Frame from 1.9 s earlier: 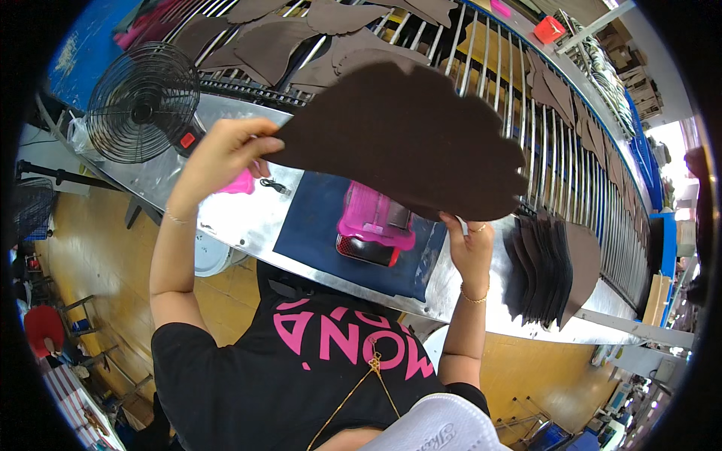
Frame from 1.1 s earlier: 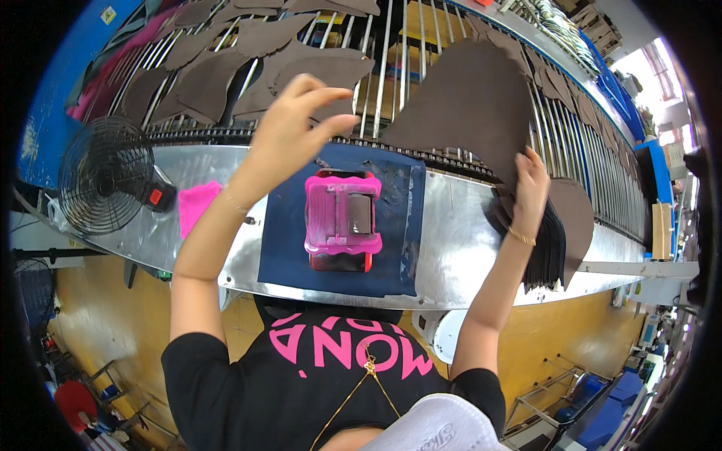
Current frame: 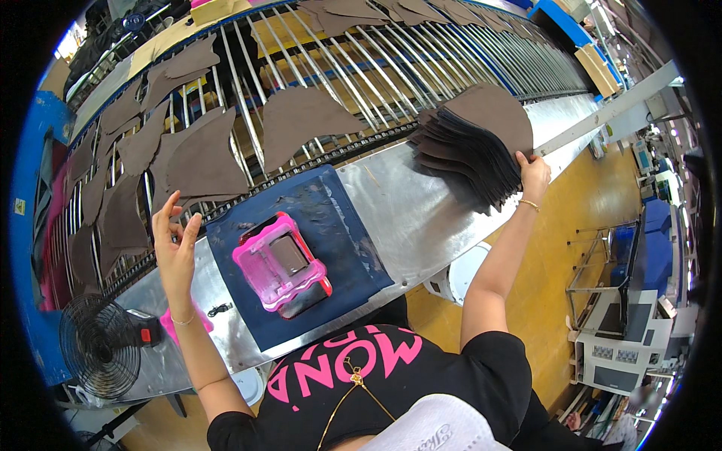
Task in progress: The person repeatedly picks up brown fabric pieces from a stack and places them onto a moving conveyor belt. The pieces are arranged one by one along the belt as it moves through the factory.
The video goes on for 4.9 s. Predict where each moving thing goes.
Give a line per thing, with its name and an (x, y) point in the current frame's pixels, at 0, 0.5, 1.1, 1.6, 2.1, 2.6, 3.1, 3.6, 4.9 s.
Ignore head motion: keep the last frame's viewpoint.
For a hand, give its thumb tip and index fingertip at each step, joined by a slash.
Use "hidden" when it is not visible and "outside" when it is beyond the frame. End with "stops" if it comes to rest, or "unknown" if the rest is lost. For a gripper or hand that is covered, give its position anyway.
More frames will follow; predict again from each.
brown scalloped fabric piece: (496, 118) (494, 103) (194, 188) (272, 211) (408, 220) (276, 108) (228, 170) stops
brown scalloped fabric piece: hidden hidden (489, 123) (489, 123) (489, 123) (489, 123) (489, 123) (495, 117) (241, 139)
left hand: (197, 217)/(178, 193) (195, 223)/(176, 197) (133, 293)/(135, 287) (210, 278)/(209, 275) (325, 231)/(319, 224) (149, 220)/(129, 200) (149, 265)/(127, 249) (178, 227)/(157, 205) (193, 243)/(190, 225)
right hand: (515, 153)/(533, 160) (529, 122)/(533, 123) (288, 242)/(279, 229) (367, 215)/(359, 210) (493, 201)/(493, 191) (350, 97)/(356, 83) (319, 95)/(326, 92) (518, 157)/(534, 164) (372, 179)/(368, 174)

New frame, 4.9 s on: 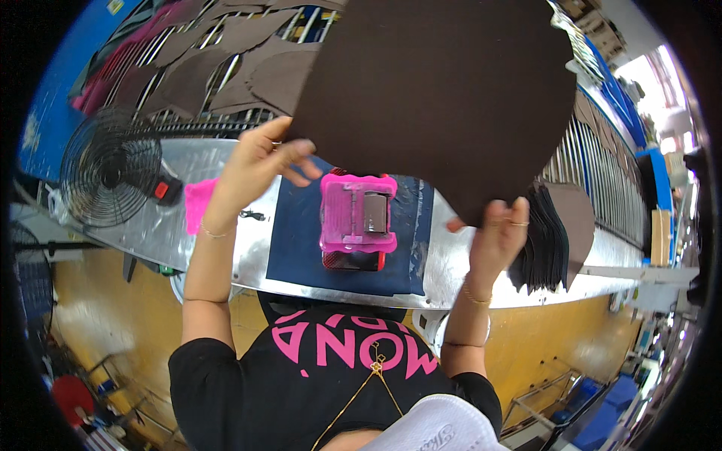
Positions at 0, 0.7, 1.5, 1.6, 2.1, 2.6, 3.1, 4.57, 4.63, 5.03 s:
brown scalloped fabric piece: (446, 96) (380, 179) (514, 178) (495, 135) (410, 71) (369, 80) stops
brown scalloped fabric piece: (573, 223) (573, 223) (573, 223) (573, 223) (573, 223) (573, 223) (575, 222) (441, 85) (415, 87) (353, 135)
left hand: (300, 140)/(305, 123) (273, 188)/(272, 186) (511, 107)/(514, 100) (516, 77)/(523, 71) outside (318, 38)/outside (353, 69)/(358, 23) (299, 79)/(310, 62) (251, 78)/(262, 65) (224, 176)/(222, 174)
right hand: (491, 203)/(489, 197) (440, 221)/(436, 218) (574, 237)/(584, 221) (529, 198)/(541, 175) (431, 101)/(429, 98) (469, 113)/(477, 124) (570, 263)/(575, 277) (469, 183)/(475, 165) (427, 186)/(436, 170) (407, 206)/(404, 201)

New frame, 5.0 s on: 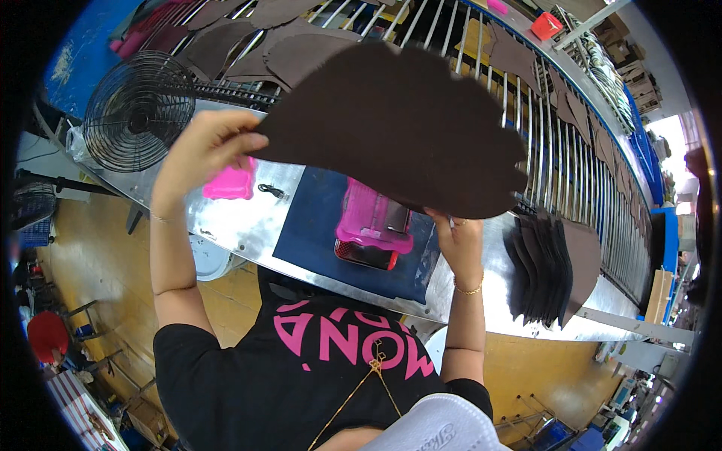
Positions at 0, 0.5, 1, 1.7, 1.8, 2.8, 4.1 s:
brown scalloped fabric piece: (400, 130) (506, 246) (541, 207) (372, 20) (371, 20) (343, 15) (343, 15)
brown scalloped fabric piece: (582, 262) (582, 262) (582, 262) (582, 262) (583, 259) (485, 144) (555, 267)
left hand: (260, 142)/(258, 140) (401, 206)/(402, 195) (511, 170)/(517, 149) (358, 40)/(352, 35) (358, 38)/(355, 35) (366, 106)/(374, 98) (504, 234)/(509, 208)
right hand: (429, 213)/(428, 207) (519, 273)/(523, 268) (601, 266)/(606, 260) (574, 306)/(580, 318) (571, 309)/(574, 321) (503, 215)/(520, 209) (573, 310)/(574, 306)

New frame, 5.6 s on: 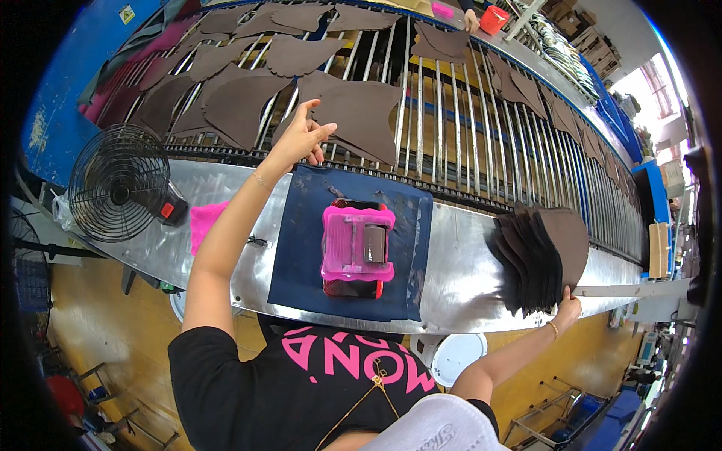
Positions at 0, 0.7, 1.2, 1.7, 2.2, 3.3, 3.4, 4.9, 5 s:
brown scalloped fabric piece: (566, 242) (565, 248) (432, 124) (362, 166) (488, 244) (435, 146) stops
brown scalloped fabric piece: hidden hidden (560, 251) (560, 251) (560, 251) (560, 251) (564, 242) (368, 137) (359, 144)
left hand: (335, 124)/(316, 104) (337, 137)/(324, 110) (314, 155)/(315, 144) (238, 207)/(238, 203) (376, 249)/(374, 237) (315, 172)/(327, 157) (316, 172)/(330, 158) (208, 166)/(209, 156) (218, 188)/(218, 180)
right hand: (566, 286)/(569, 300) (577, 277)/(577, 284) (482, 221)/(478, 219) (404, 245)/(403, 236) (508, 274)/(508, 278) (573, 257)/(581, 272) (571, 271)/(579, 291) (385, 231)/(388, 223) (390, 234)/(391, 228)

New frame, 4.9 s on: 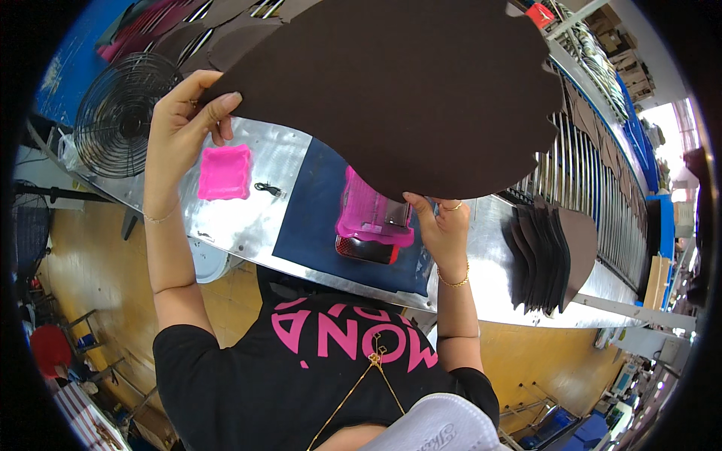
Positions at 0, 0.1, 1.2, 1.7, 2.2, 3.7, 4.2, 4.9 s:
brown scalloped fabric piece: (406, 96) (395, 102) (557, 164) (451, 87) (434, 86) stops
brown scalloped fabric piece: (579, 248) (579, 248) (579, 248) (579, 248) (579, 248) (607, 164) (370, 84) (484, 218)
left hand: (233, 96)/(235, 88) (239, 123)/(240, 115) (468, 110)/(479, 65) (221, 71)/(202, 39) (269, 75)/(271, 49) (152, 345)/(92, 76) (213, 119)/(217, 115) (373, 181)/(372, 175)
right hand: (410, 195)/(414, 187) (415, 199)/(417, 192) (562, 220)/(573, 215) (466, 117)/(476, 119) (579, 279)/(585, 296) (604, 248)/(612, 244) (404, 191)/(404, 179) (485, 249)/(489, 243)

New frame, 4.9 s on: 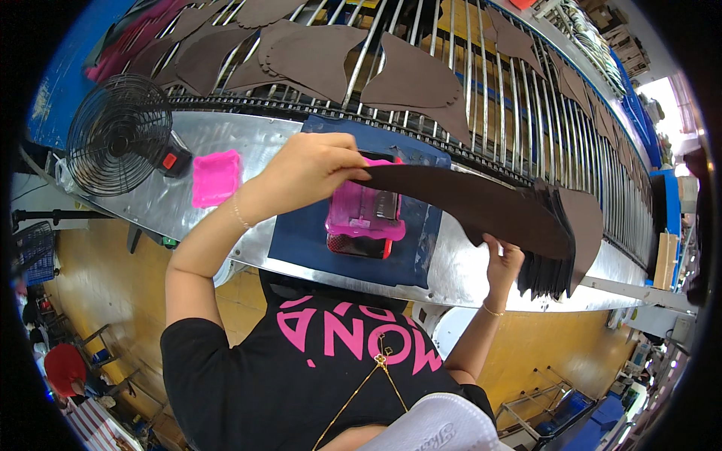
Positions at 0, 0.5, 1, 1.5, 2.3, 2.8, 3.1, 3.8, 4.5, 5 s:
brown scalloped fabric piece: (479, 205) (544, 219) (466, 51) (361, 14) (407, 36) (414, 53) (439, 66) (439, 66) (439, 66) hidden
brown scalloped fabric piece: (583, 229) (583, 229) (583, 229) (583, 229) (583, 229) (583, 229) (642, 208) (601, 166) (556, 90) (426, 75)
brown scalloped fabric piece: hidden hidden hidden hidden hidden hidden hidden (650, 213) (584, 232) (586, 231)
left hand: (360, 176)/(359, 170) (504, 190)/(544, 138) (416, 58)/(414, 61) (346, 33)/(345, 33) (383, 63)/(385, 60) (400, 75)/(400, 78) (382, 73)/(385, 84) (530, 143)/(542, 108) (527, 61)/(523, 57) (260, 64)/(270, 51)
right hand: (485, 237)/(489, 231) (602, 276)/(605, 269) (628, 258)/(636, 255) (577, 274)/(579, 286) (578, 275)/(584, 287) (580, 273)/(584, 282) (600, 272)/(604, 273) (611, 249)/(597, 260) (591, 274)/(602, 284) (435, 187)/(442, 179)

